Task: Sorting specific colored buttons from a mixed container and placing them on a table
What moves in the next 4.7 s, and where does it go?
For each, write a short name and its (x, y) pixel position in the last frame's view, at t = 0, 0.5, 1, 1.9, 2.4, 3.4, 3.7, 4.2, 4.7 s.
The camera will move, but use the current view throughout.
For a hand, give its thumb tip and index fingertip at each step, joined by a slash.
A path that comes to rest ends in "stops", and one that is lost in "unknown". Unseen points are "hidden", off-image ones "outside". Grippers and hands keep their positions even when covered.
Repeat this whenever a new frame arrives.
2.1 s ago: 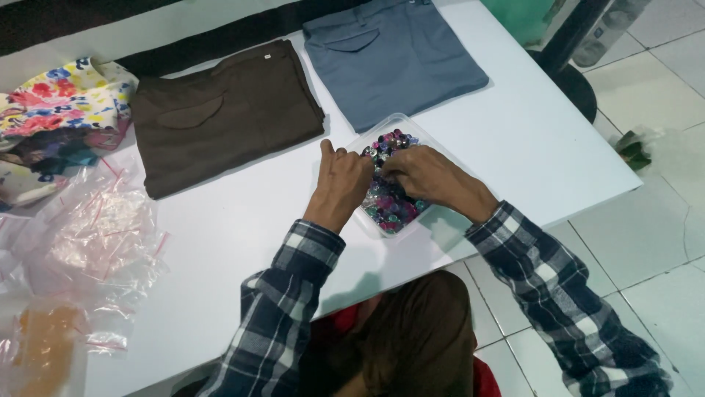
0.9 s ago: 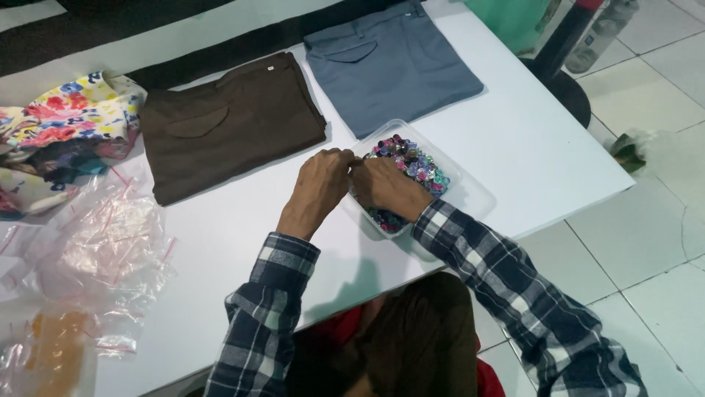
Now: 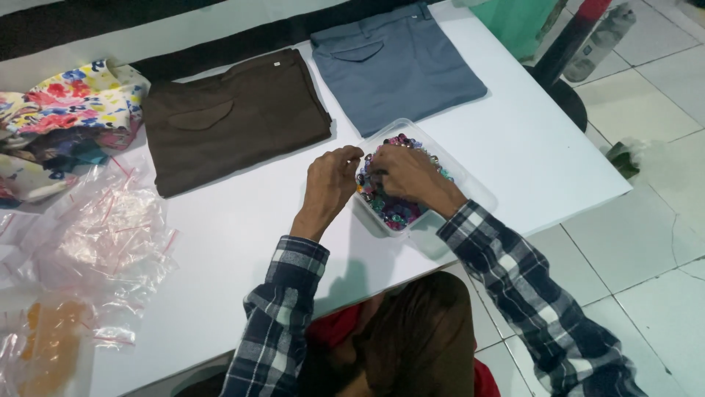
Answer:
small orange buttons: hidden hidden hidden hidden (372, 169) (303, 191) (253, 229) (254, 243) (255, 245)
left hand: (354, 165)/(362, 154) (352, 167)/(363, 153) (367, 175)/(373, 161) (363, 165)/(362, 156) (363, 173)/(365, 163) (306, 194)/(303, 187) (254, 234)/(251, 227) (251, 252)/(251, 244) (256, 252)/(253, 241)
right hand: (379, 177)/(366, 170) (369, 187)/(379, 174) (373, 165)/(365, 170) (373, 182)/(373, 180) (376, 172)/(376, 157) (306, 194)/(305, 185) (256, 230)/(253, 222) (258, 244)/(255, 236) (260, 247)/(256, 234)

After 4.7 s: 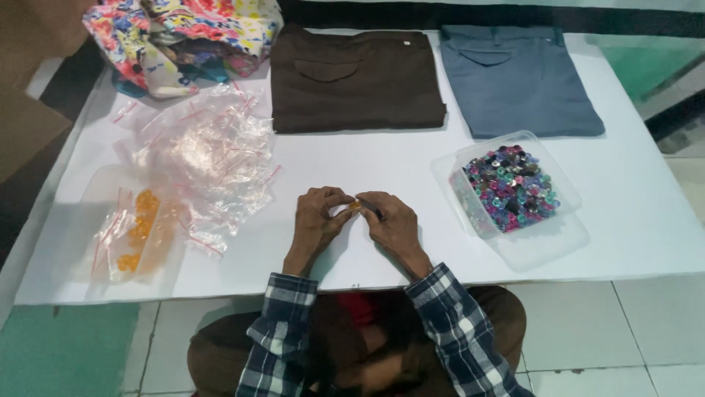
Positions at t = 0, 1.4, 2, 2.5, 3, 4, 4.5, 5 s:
left hand: (352, 212)/(353, 201) (477, 178)/(484, 182) (472, 182)/(477, 185) (478, 179)/(482, 182) (474, 178)/(481, 179) (475, 182)/(480, 179) (471, 184)/(484, 187) (471, 186)/(485, 189)
right hand: (361, 209)/(360, 196) (508, 172)/(485, 174) (537, 184)/(512, 184) (501, 179)/(473, 175) (547, 180)/(524, 177) (516, 188)/(486, 180) (539, 224)/(506, 231) (499, 189)/(472, 184)

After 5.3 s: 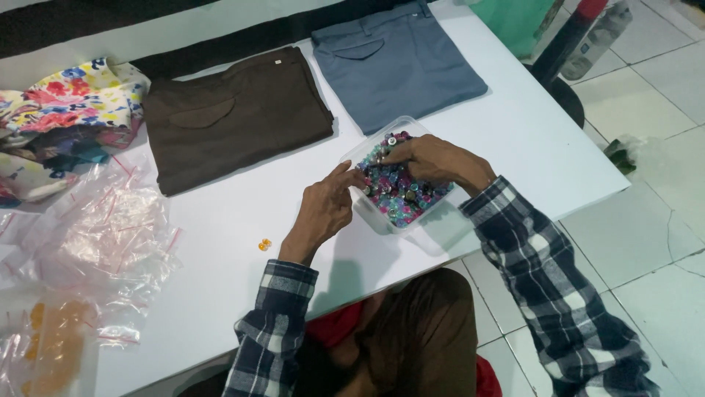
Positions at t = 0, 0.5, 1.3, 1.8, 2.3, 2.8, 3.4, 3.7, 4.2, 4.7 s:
left hand: (343, 194)/(364, 190) (341, 198)/(366, 188) (342, 195)/(365, 190) (353, 204)/(363, 190) (364, 204)/(362, 191) (361, 205)/(362, 192) (343, 205)/(364, 193) (341, 205)/(363, 192) stops
right hand: (408, 165)/(383, 161) (428, 209)/(412, 227) (398, 173)/(378, 175) (420, 194)/(421, 204) (386, 215)/(394, 207) (389, 179)/(390, 178) (413, 176)/(402, 173) (408, 207)/(393, 214) (396, 198)/(373, 191) (406, 189)/(383, 182)

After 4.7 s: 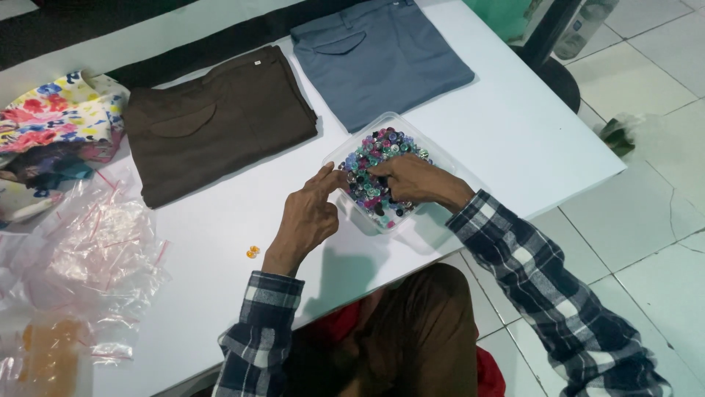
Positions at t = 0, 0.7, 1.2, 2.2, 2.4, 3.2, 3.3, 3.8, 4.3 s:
left hand: (322, 210)/(350, 190) (348, 179)/(372, 169) (347, 177)/(362, 156) (356, 178)/(362, 166) (355, 176)/(361, 168) (356, 181)/(358, 173) (357, 177)/(360, 167) (370, 171)/(369, 159) (365, 169)/(366, 158)
right hand: (393, 184)/(369, 178) (413, 174)/(396, 184) (400, 176)/(383, 176) (396, 179)/(387, 176) (387, 159)/(380, 151) (370, 159)/(372, 147) (365, 159)/(374, 144) (372, 163)/(365, 158) (415, 175)/(411, 181)

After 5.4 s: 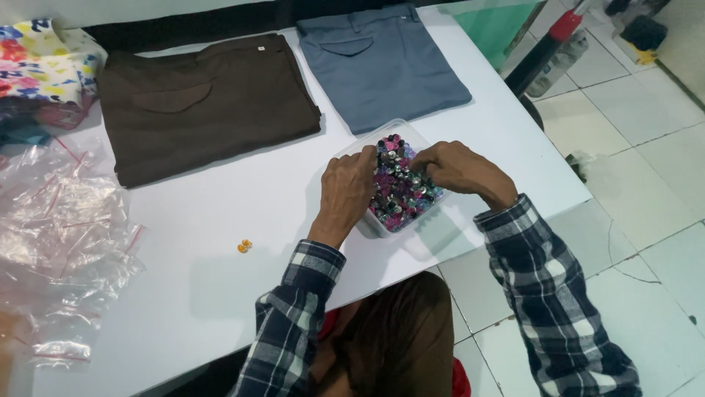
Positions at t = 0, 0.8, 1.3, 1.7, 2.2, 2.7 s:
right hand: (431, 169)/(408, 170) (422, 184)/(403, 183) (410, 174)/(390, 173) (426, 182)/(400, 181) (403, 188)/(400, 187) (397, 148)/(385, 147)

